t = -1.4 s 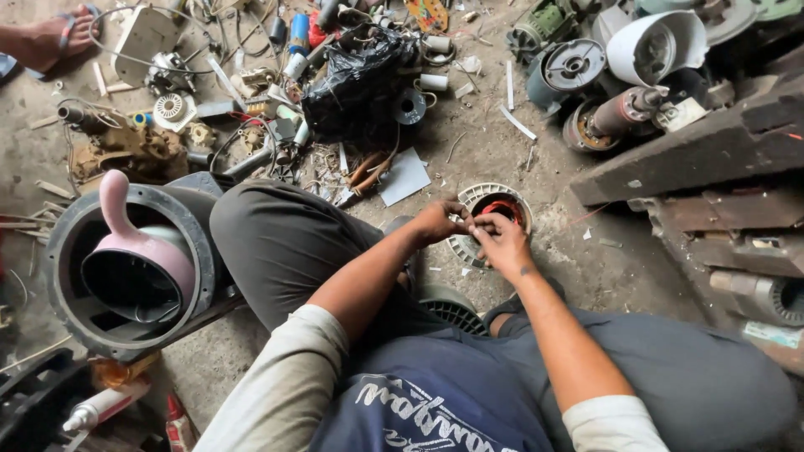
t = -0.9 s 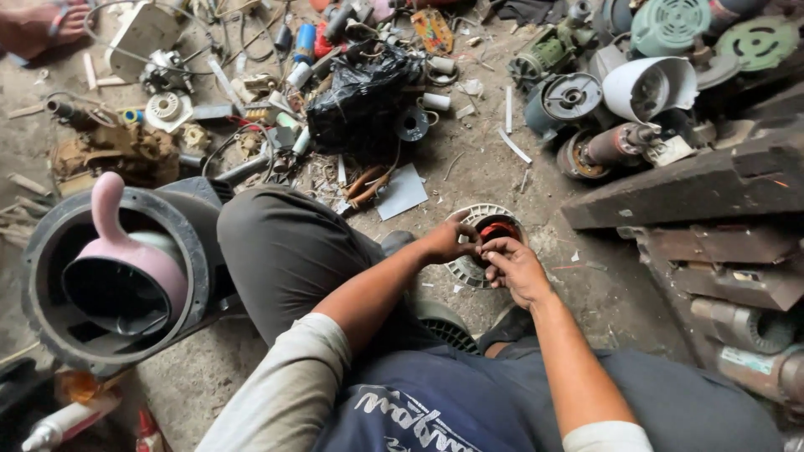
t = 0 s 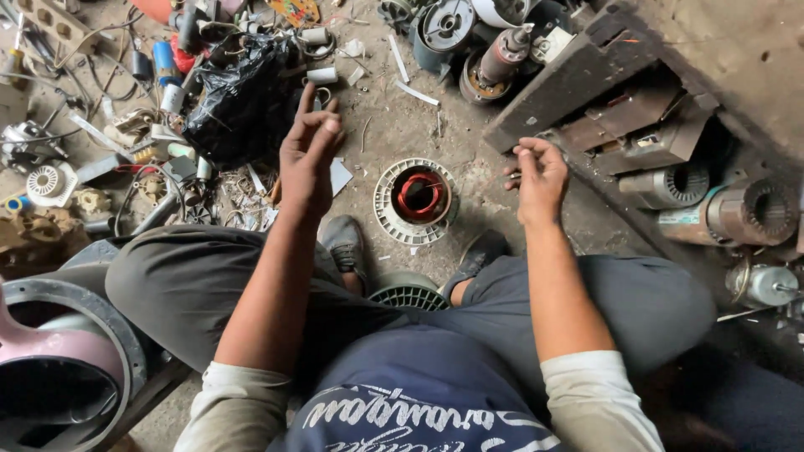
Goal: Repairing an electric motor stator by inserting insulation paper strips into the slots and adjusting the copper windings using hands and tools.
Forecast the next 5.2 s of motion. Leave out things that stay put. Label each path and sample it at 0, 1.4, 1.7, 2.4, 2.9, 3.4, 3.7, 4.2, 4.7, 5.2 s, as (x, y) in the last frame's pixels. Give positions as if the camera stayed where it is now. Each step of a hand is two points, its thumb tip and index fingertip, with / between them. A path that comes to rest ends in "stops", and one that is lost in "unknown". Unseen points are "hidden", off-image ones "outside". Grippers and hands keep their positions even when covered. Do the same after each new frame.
motor stator with copper windings: (420, 195) (420, 195) (420, 195) (426, 192) (417, 190) (419, 200) (419, 194) (417, 188) (417, 178) (421, 176)
flat wooden stick: hidden hidden outside (456, 172) (436, 164) (440, 176) (463, 161) (459, 169) (467, 176) (442, 174)

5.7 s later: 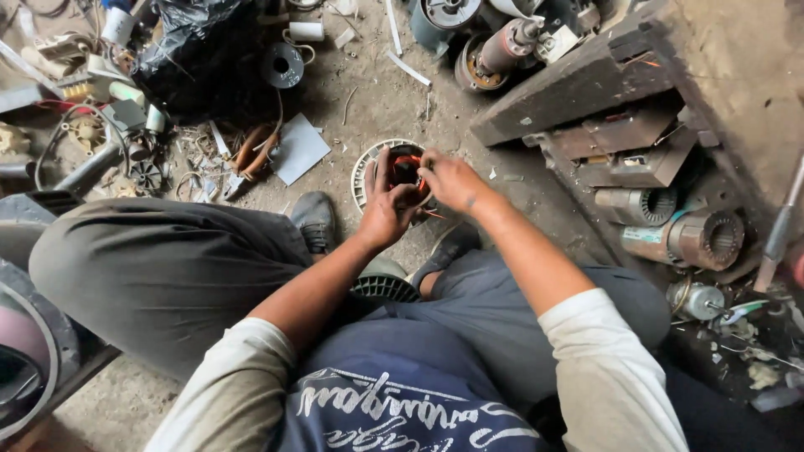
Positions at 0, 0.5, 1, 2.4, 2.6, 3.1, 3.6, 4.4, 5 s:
motor stator with copper windings: (407, 173) (412, 179) (415, 183) (415, 183) (416, 185) (413, 178) (413, 186) (393, 182) (394, 198)
flat wooden stick: (425, 169) (439, 181) (453, 192) (402, 151) (426, 153) (438, 159) (459, 166) (504, 182) (465, 196)
left hand: (419, 211)/(416, 189) (422, 215)/(410, 193) (422, 217)/(409, 198) (426, 212)/(418, 191) (428, 214)/(417, 188) (425, 211)/(412, 191) (424, 222)/(418, 200) (388, 175)/(377, 165) (391, 187)/(403, 160)
right hand: (421, 173)/(425, 166) (418, 163)/(419, 158) (440, 194)/(441, 190) (413, 158)/(411, 148) (421, 159)/(428, 160) (433, 163)/(439, 179) (417, 162)/(411, 149) (502, 190)/(491, 178) (459, 194)/(449, 186)

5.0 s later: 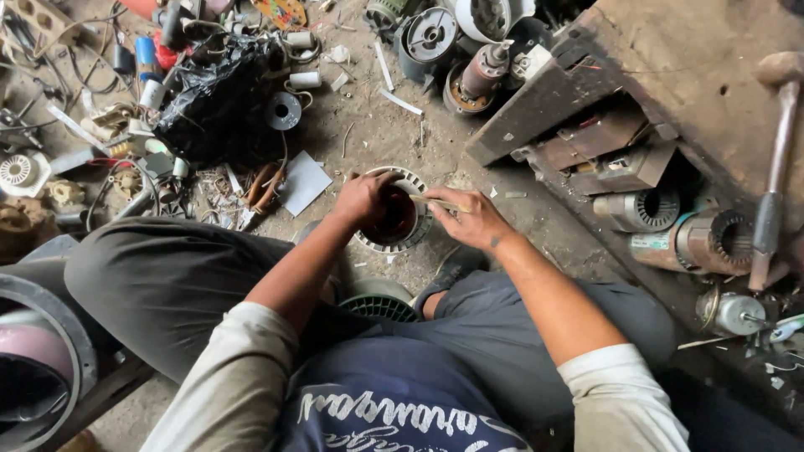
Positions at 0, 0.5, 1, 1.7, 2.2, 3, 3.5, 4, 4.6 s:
flat wooden stick: (442, 202) (412, 192) (431, 181) (434, 189) (416, 196) (384, 192) (397, 195) (410, 197) (434, 191)
left hand: (385, 203)/(395, 176) (396, 204)/(400, 192) (406, 207)/(403, 195) (412, 210)/(407, 197) (407, 241)/(402, 210) (407, 243)/(411, 223) (409, 242)/(407, 218) (410, 245)/(406, 229) (381, 212)/(353, 194)
right hand: (435, 200)/(426, 193) (415, 198)/(408, 192) (416, 177)/(418, 181) (425, 192)/(420, 205) (413, 208)/(426, 213) (395, 198)/(403, 199) (405, 196)/(408, 188) (409, 207)/(423, 214) (418, 210)/(428, 202)

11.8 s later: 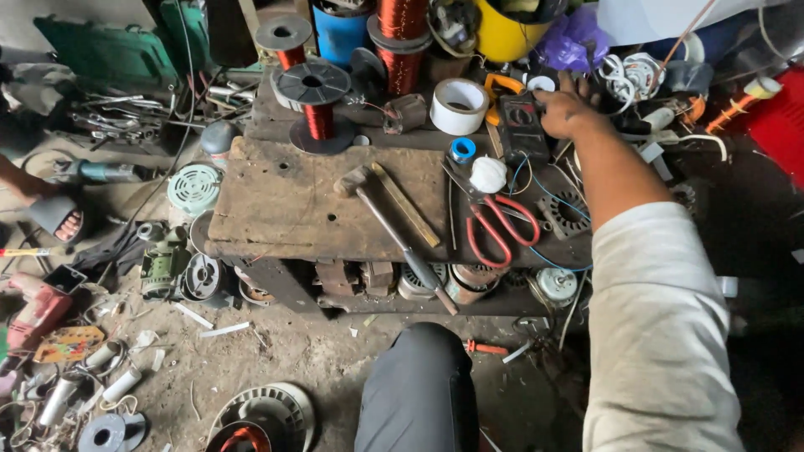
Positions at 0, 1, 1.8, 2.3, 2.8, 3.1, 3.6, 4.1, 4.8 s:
white insulation paper piece: hidden (398, 211) (93, 429) (129, 438) (209, 437) (204, 451) outside (237, 451) outside
red-handled scissors: (490, 216) (490, 216) (470, 234) (455, 249) outside outside stops
right hand: (556, 121)/(536, 92) (410, 187)/(400, 181) unknown

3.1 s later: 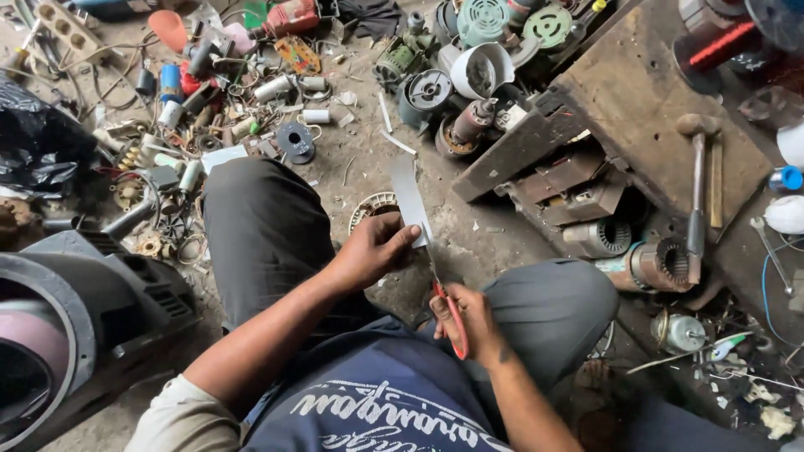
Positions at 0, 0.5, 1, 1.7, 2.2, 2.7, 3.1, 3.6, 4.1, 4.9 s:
white insulation paper piece: (410, 201) (403, 207) (413, 223) (415, 247) (419, 254) (412, 271) (414, 281) (372, 311) (378, 300) (380, 237)
red-handled scissors: (446, 305) (438, 304) (438, 304) (439, 308) (442, 306) (448, 293) (439, 309) (452, 328) (450, 309) (426, 308)
left hand: (423, 231)/(410, 252) (417, 232)/(407, 252) (422, 249)/(410, 268) (408, 231)/(403, 248) (417, 246)/(409, 264) (410, 249)/(398, 270) (413, 252)/(394, 275) (400, 291)/(372, 299) (393, 268)/(380, 285) (402, 228)/(408, 255)
right hand: (432, 297)/(434, 314) (425, 297)/(429, 311) (421, 293)/(426, 305) (421, 293)/(427, 308) (420, 290)/(427, 304) (436, 290)/(429, 310) (423, 300)/(426, 321) (444, 337)/(448, 346) (439, 311)/(448, 321) (414, 297)/(412, 289)

